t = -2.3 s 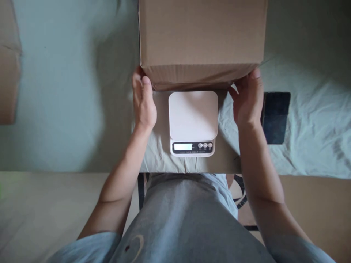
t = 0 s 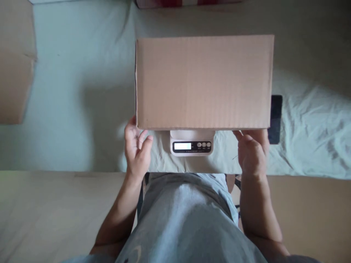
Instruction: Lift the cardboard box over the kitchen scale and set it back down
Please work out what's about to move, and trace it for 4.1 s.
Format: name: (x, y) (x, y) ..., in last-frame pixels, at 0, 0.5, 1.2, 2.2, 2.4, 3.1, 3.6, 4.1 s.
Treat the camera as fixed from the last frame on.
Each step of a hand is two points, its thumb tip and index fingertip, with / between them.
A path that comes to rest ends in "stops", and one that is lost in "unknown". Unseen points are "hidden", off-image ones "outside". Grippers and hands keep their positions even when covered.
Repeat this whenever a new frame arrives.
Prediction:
brown cardboard box: (204, 83) (203, 92) (223, 10) (198, 41) (207, 17) (204, 84) (203, 83) (204, 80)
left hand: (153, 135)/(139, 117) (150, 137)/(141, 120) (161, 105)/(149, 80) (141, 72)/(151, 63) (133, 65)/(149, 57) (142, 129)/(145, 106) (135, 131)/(144, 118) (139, 142)/(151, 121)
right hand: (242, 135)/(247, 115) (242, 138)/(249, 120) (245, 106)/(255, 82) (255, 60)/(233, 57) (271, 54)/(241, 51) (271, 125)/(243, 109) (263, 126)/(241, 114) (271, 135)/(248, 112)

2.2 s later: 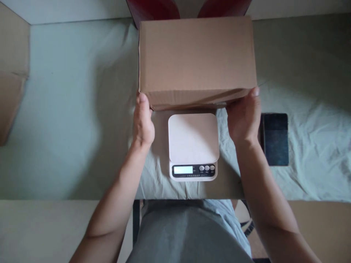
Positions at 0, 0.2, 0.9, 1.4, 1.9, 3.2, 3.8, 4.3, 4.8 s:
brown cardboard box: (197, 63) (207, 42) (206, 110) (204, 106) (206, 108) (193, 68) (198, 68) (205, 95) (201, 107)
left hand: (137, 96)/(148, 84) (126, 93)/(146, 81) (134, 165)/(140, 134) (128, 160)/(140, 142) (130, 184)/(146, 154) unknown
right hand: (261, 86)/(234, 79) (281, 83)/(245, 75) (285, 158)/(250, 134) (273, 153)/(246, 137) (288, 173)/(257, 141) (268, 109)/(237, 94) (284, 103)/(248, 89) (297, 172)/(263, 133) (283, 174)/(251, 140)

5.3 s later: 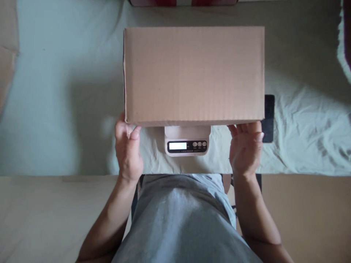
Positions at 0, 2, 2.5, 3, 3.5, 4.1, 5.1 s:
brown cardboard box: (194, 76) (191, 37) outside (199, 84) (196, 87) (200, 75) (192, 31)
left hand: (137, 132)/(141, 127) (130, 75)/(136, 68) (127, 82)/(127, 58) (144, 133)/(137, 110) (139, 135)/(146, 127) (158, 135)/(142, 111) (159, 84)/(146, 66)
right hand: (259, 133)/(242, 110) (250, 79)/(247, 63) (264, 86)/(259, 62) (246, 141)/(243, 116) (240, 139)/(237, 119) (236, 137)/(232, 123) (223, 86)/(226, 69)

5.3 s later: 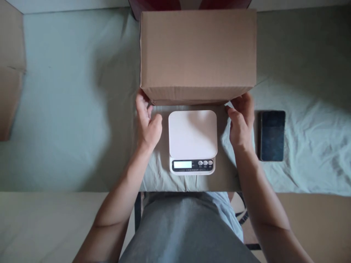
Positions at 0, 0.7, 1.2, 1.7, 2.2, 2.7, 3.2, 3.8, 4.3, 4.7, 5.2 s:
brown cardboard box: (199, 56) (206, 39) (205, 87) (204, 92) (204, 95) (207, 101) (221, 54) (199, 50) (198, 52) (197, 50) (208, 78)
left hand: (164, 110)/(147, 90) (160, 107)/(144, 74) (157, 144)/(146, 123) (158, 149)/(145, 132) (149, 153)/(129, 131) (161, 166)/(139, 141) (157, 144)/(129, 106) (157, 95)/(143, 77) (150, 104)/(144, 92) (138, 78)/(140, 63) (135, 136)/(128, 106)
right hand: (230, 111)/(237, 89) (236, 104)/(243, 83) (234, 148)/(243, 128) (229, 151)/(244, 129) (247, 157)/(268, 129) (240, 164)/(256, 139) (257, 149)/(276, 113) (231, 108)/(241, 82) (237, 104)/(243, 85) (270, 69)/(246, 52) (286, 132)/(282, 99)

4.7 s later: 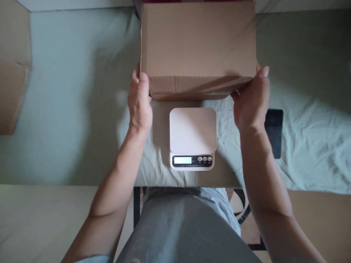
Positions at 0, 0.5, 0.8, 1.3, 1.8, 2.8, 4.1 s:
brown cardboard box: (199, 48) (209, 75) (205, 97) (202, 93) (204, 95) (203, 53) (216, 55)
left hand: (142, 73)/(144, 60) (139, 128)/(133, 99) (143, 145)/(137, 119) (140, 139)/(146, 127) (131, 155)/(136, 141) (145, 97)/(148, 82) (157, 133)/(148, 111)
right hand: (268, 65)/(246, 50) (282, 125)/(279, 94) unknown

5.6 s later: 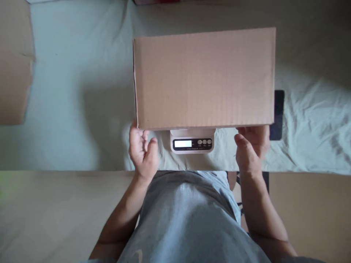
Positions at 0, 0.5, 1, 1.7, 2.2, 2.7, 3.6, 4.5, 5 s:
brown cardboard box: (205, 80) (225, 16) (196, 35) (197, 37) (200, 26) (208, 70) (206, 85) (204, 17) (197, 33)
left hand: (156, 137)/(149, 121) (155, 83)/(134, 52) unknown
right hand: (237, 137)/(248, 116) (251, 100)/(266, 65) (227, 88)/(229, 64) (226, 95)/(232, 70) (228, 98)/(233, 68) (239, 140)/(249, 114) (228, 138)/(234, 127) (239, 83)/(239, 61) (251, 71)/(239, 58)

